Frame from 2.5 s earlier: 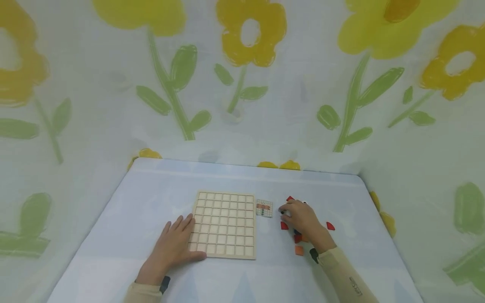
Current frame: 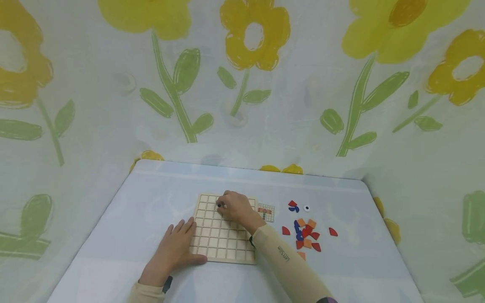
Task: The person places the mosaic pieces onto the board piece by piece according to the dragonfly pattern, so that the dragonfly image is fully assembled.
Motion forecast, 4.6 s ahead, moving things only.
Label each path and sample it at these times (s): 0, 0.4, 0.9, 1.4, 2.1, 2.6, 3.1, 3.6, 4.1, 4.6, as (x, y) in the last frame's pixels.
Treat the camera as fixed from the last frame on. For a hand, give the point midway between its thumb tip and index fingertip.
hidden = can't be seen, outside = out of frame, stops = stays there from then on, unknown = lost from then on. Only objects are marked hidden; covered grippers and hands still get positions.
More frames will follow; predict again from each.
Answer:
white eye tile with black pupil: (307, 208) (307, 208) (307, 208) (307, 208) (307, 208) (307, 208) (307, 208) (309, 208) (309, 205) (292, 199)
right hand: (215, 208) (215, 209) (215, 209) (218, 205) (257, 199) (295, 202) (306, 208) (306, 212) (305, 209) (288, 203)

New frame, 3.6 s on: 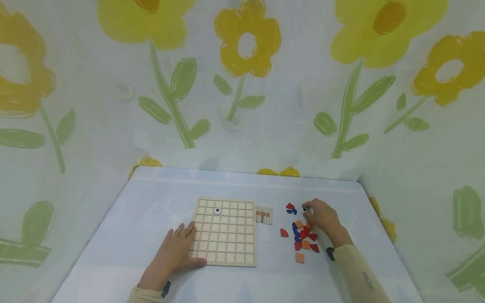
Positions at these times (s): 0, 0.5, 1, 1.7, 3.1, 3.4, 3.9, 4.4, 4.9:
white eye tile with black pupil: (305, 209) (305, 207) (289, 201) (243, 206) (226, 210) stops
right hand: (303, 213) (302, 210) (285, 205) (239, 210) (222, 212) (226, 209) (251, 209) (291, 221) (302, 235)

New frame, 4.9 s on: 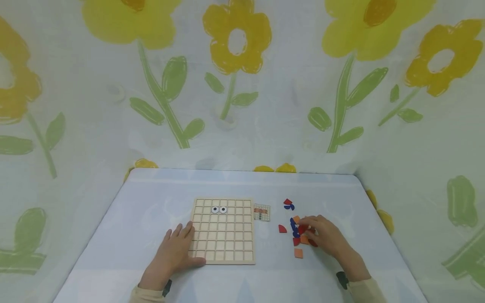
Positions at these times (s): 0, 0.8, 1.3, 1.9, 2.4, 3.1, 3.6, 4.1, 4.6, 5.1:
red quarter-circle tile: (302, 230) (300, 230) (300, 231) (298, 227) (284, 222) (252, 212) (231, 208) (217, 206) (214, 212) (214, 218)
right hand: (300, 231) (299, 234) (300, 235) (297, 233) (283, 227) (252, 216) (230, 211) (216, 209) (212, 215) (211, 220)

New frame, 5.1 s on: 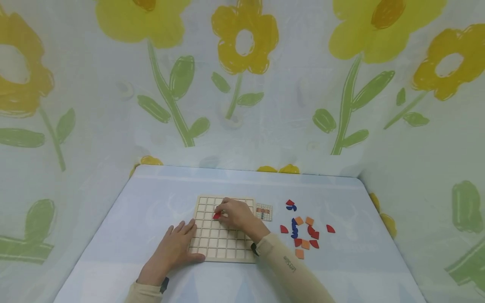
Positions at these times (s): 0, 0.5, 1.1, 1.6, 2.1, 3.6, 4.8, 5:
right hand: (214, 218) (213, 218) (213, 219) (213, 218) (218, 211) (312, 211) (329, 232) (329, 232)

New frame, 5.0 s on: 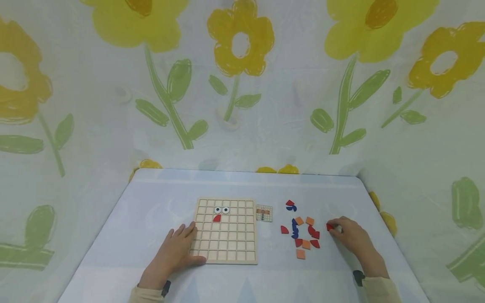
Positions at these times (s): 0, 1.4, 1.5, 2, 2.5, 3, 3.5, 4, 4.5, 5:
red quarter-circle tile: (330, 226) (296, 213) (290, 213) (266, 213) (250, 212) (239, 209) (227, 215) stops
right hand: (330, 232) (294, 217) (288, 217) (265, 217) (248, 214) (236, 211) (224, 217) stops

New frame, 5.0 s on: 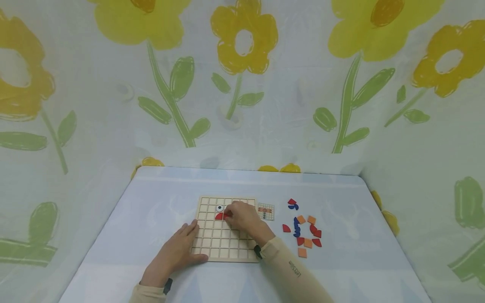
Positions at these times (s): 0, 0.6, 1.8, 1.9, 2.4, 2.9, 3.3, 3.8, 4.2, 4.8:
red quarter-circle tile: (313, 228) (313, 228) hidden hidden (313, 228) (312, 228) (313, 228) (309, 224) (300, 219) (273, 215)
right hand: (223, 218) (228, 213) (302, 222) (308, 225) (313, 233) (311, 233) (311, 233) (308, 228) (298, 223) (272, 219)

